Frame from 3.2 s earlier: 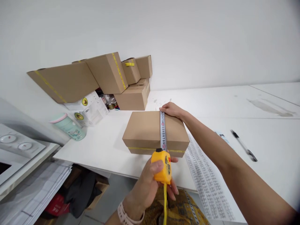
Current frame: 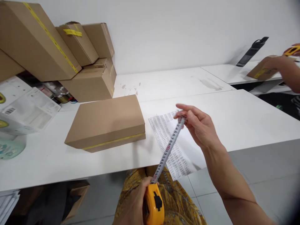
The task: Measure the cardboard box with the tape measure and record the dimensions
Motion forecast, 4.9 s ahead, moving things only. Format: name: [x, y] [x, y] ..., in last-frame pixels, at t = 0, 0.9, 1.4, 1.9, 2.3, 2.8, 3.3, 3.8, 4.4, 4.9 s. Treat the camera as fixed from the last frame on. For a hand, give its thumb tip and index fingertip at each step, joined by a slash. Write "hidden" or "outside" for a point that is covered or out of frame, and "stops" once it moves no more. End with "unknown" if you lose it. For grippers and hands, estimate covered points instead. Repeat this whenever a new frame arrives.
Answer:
yellow tape measure: [154, 204] [151, 149] [146, 145] stops
black and clear pen: hidden [192, 110] [199, 98] [197, 109] [197, 109] [196, 108] [196, 109] [196, 108] [197, 108] [199, 107]
right hand: [186, 109]/[175, 106] [193, 111]/[198, 109] [195, 102]/[194, 100] [180, 108]/[181, 113] [180, 110]/[186, 113] stops

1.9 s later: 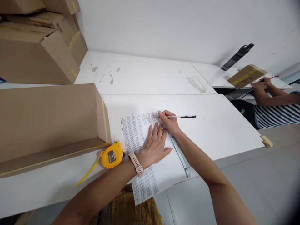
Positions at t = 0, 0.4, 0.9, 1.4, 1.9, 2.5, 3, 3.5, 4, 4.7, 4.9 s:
black and clear pen: [177, 117] [177, 115] [176, 113] [176, 114] [176, 113] [176, 113] [179, 112] [175, 108] stops
right hand: [159, 112]/[160, 118] [159, 114]/[165, 118] stops

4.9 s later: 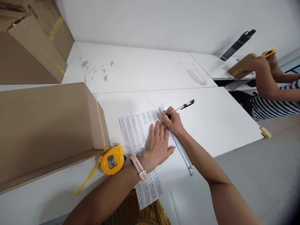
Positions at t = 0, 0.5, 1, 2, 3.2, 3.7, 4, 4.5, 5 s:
yellow tape measure: [112, 161] [112, 161] [112, 161] [112, 161] [102, 195] hidden hidden hidden outside
black and clear pen: [179, 108] [179, 108] [179, 108] [183, 115] [175, 133] stops
right hand: [162, 114]/[166, 117] [162, 113]/[166, 116] [163, 113]/[166, 116] [175, 106]/[172, 105] [112, 204]/[107, 187] unknown

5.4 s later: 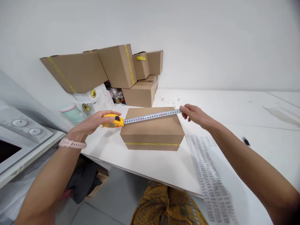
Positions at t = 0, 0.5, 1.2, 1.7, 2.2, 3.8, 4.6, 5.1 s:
yellow tape measure: [114, 121] [177, 186] [162, 194] [120, 158] [141, 186] [165, 222] [177, 222] [186, 222]
cardboard box with yellow tape stripe: [152, 128] [152, 128] [152, 128] [154, 128] [159, 123] [157, 127] [143, 133] [139, 129]
left hand: [118, 115]/[120, 113] [177, 175]/[184, 163] [160, 185]/[165, 169] [122, 153]/[121, 145] [148, 190]/[146, 158] unknown
right hand: [177, 110]/[183, 117] [158, 101]/[163, 106] [171, 95]/[169, 102] [181, 135]/[178, 123] [186, 105]/[179, 107] [184, 113]/[170, 107] [166, 142]/[166, 129] [269, 129]/[244, 125]

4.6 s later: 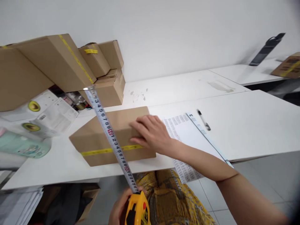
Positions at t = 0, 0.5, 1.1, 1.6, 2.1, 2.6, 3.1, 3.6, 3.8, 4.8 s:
yellow tape measure: [151, 208] [158, 203] [171, 167] [160, 136] [154, 137] stops
black and clear pen: [203, 119] [203, 119] [203, 119] [205, 117] [197, 107] [191, 112] [188, 113] [188, 110] stops
right hand: [130, 139]/[130, 126] [196, 103]/[184, 103] [192, 127]/[191, 128] [203, 113]/[199, 111] [184, 108]/[185, 114] [177, 117]/[180, 119] [177, 118]/[179, 118] [178, 121]/[182, 122] [178, 119]/[181, 120] [178, 120]/[183, 123]

